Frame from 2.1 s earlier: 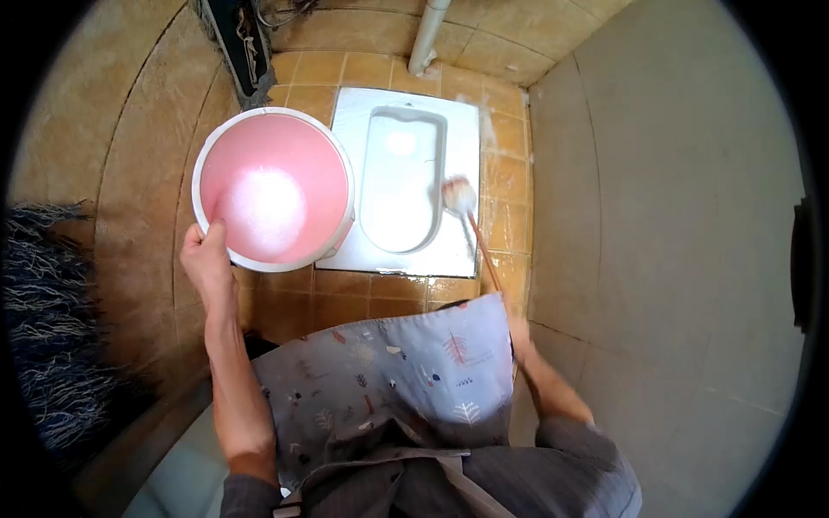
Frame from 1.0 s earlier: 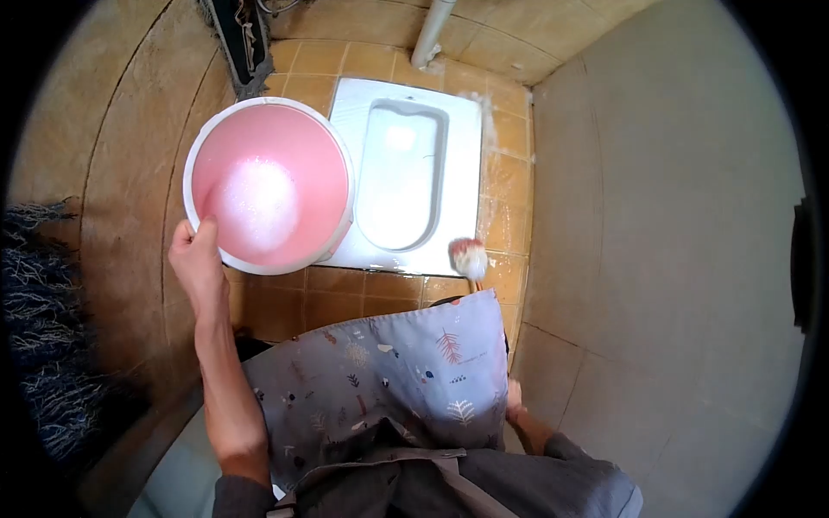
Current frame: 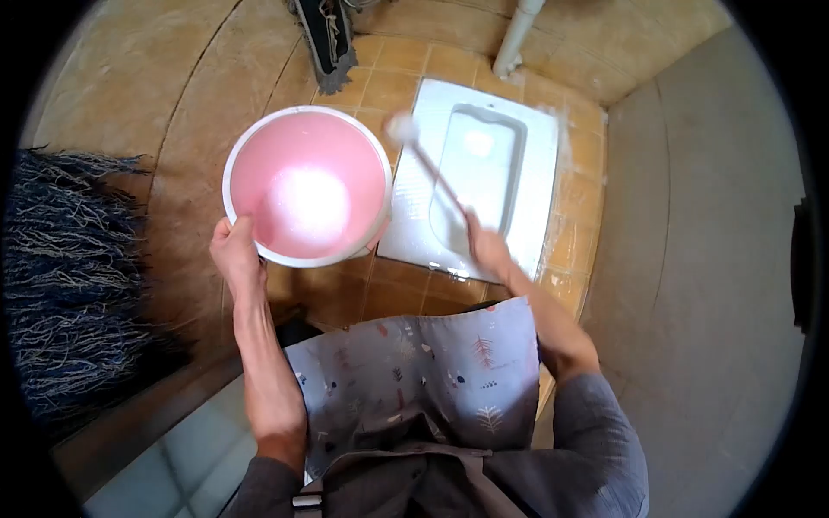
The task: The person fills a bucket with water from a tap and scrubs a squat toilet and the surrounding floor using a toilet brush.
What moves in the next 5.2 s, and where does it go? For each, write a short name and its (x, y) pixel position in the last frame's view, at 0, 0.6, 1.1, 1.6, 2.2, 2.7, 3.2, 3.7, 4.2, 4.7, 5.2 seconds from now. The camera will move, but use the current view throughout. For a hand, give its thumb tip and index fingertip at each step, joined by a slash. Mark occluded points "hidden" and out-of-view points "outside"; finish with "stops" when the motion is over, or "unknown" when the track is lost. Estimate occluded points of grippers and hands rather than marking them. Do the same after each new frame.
toilet brush with red-brown handle: (429, 166) (438, 216) (435, 189) (540, 129) (478, 97) (479, 163) (464, 171) (433, 169) (436, 175) (445, 269) (445, 275)
left hand: (248, 215)/(245, 227) (246, 213)/(246, 225) (250, 216)/(247, 231) (257, 214)/(251, 230) (254, 215)/(248, 232) (253, 212)/(250, 225) (255, 209)/(254, 220) (248, 210)/(250, 213) (250, 211)/(252, 212) (255, 209)/(258, 207) (266, 214)/(269, 211)
right hand: (470, 235)/(470, 213) (495, 288)/(494, 264) (487, 262)/(482, 238) (542, 190)/(543, 174) (494, 150)/(498, 131) (518, 240)/(517, 219) (474, 234)/(478, 227) (485, 252)/(487, 224) (483, 259)/(486, 230) (500, 333)/(502, 312) (509, 344)/(508, 321)

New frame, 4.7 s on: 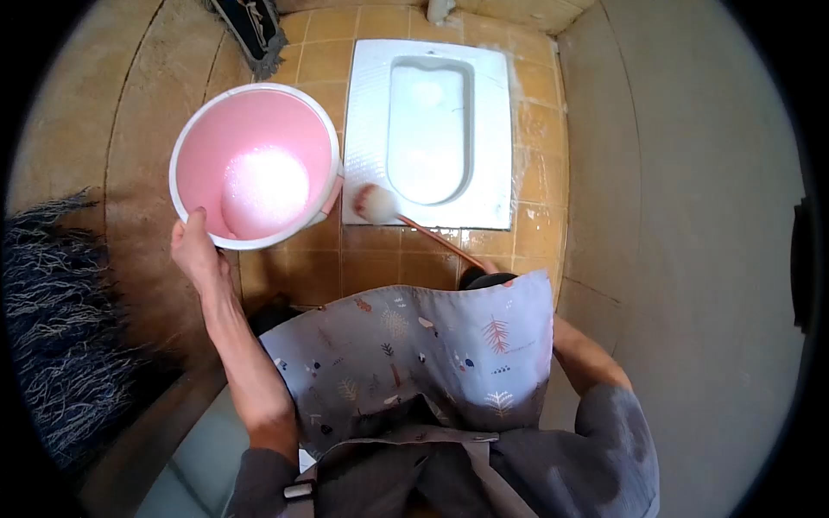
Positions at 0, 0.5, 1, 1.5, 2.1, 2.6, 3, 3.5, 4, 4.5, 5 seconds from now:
pink bucket with white rim: (255, 166) (259, 169) (269, 167) (270, 168) (276, 168) (262, 175) (270, 176) (265, 177) (265, 181) (265, 179) (277, 177)
toilet brush with red-brown handle: (414, 225) (415, 232) (518, 206) (504, 216) (474, 215) (487, 151) (436, 163) (467, 126) (482, 152) (492, 115) (478, 106)
left hand: (201, 210)/(204, 207) (210, 212)/(212, 208) (214, 209)/(215, 226) (215, 213)/(216, 223) (219, 213)/(222, 216) (215, 216)/(212, 242) (222, 217)/(220, 241) (219, 216)/(215, 240) (220, 224)/(216, 246) (217, 225)/(214, 249) (223, 227)/(226, 237)
right hand: (484, 282)/(483, 260) (496, 292)/(491, 268) (537, 295)/(544, 278) (532, 283)/(536, 264) (532, 294)/(527, 276) (553, 172)/(548, 151) (505, 189)/(498, 176) (503, 175)/(504, 160) (526, 194)/(532, 185) (517, 161)/(523, 157) (488, 147)/(482, 145)

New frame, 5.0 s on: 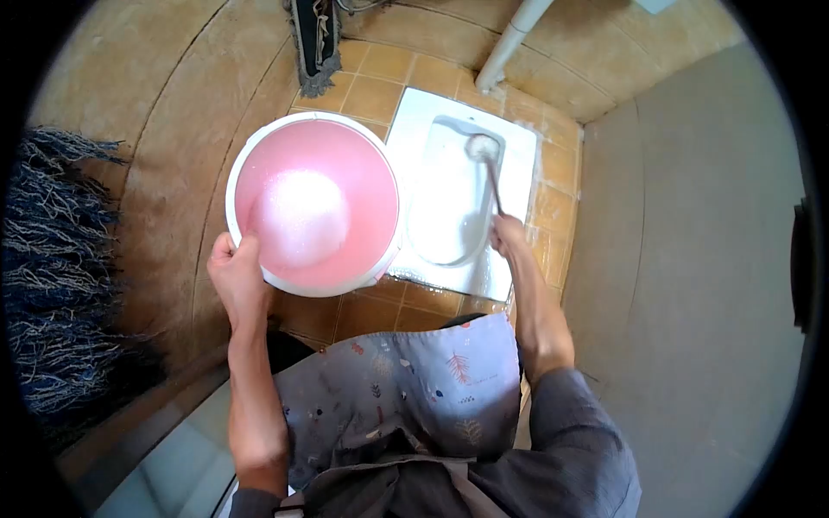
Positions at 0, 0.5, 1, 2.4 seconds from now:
pink bucket with white rim: (315, 203) (319, 201) (314, 197) (363, 292)
toilet brush with red-brown handle: (492, 177) (449, 175) (465, 279) (475, 331)
left hand: (250, 235)/(251, 246) (255, 232)/(259, 239) (250, 226)/(252, 232) (307, 326)/(308, 312)
right hand: (491, 217)/(486, 213) (464, 231)/(470, 224) (498, 355)/(501, 333) (479, 376)/(479, 371)

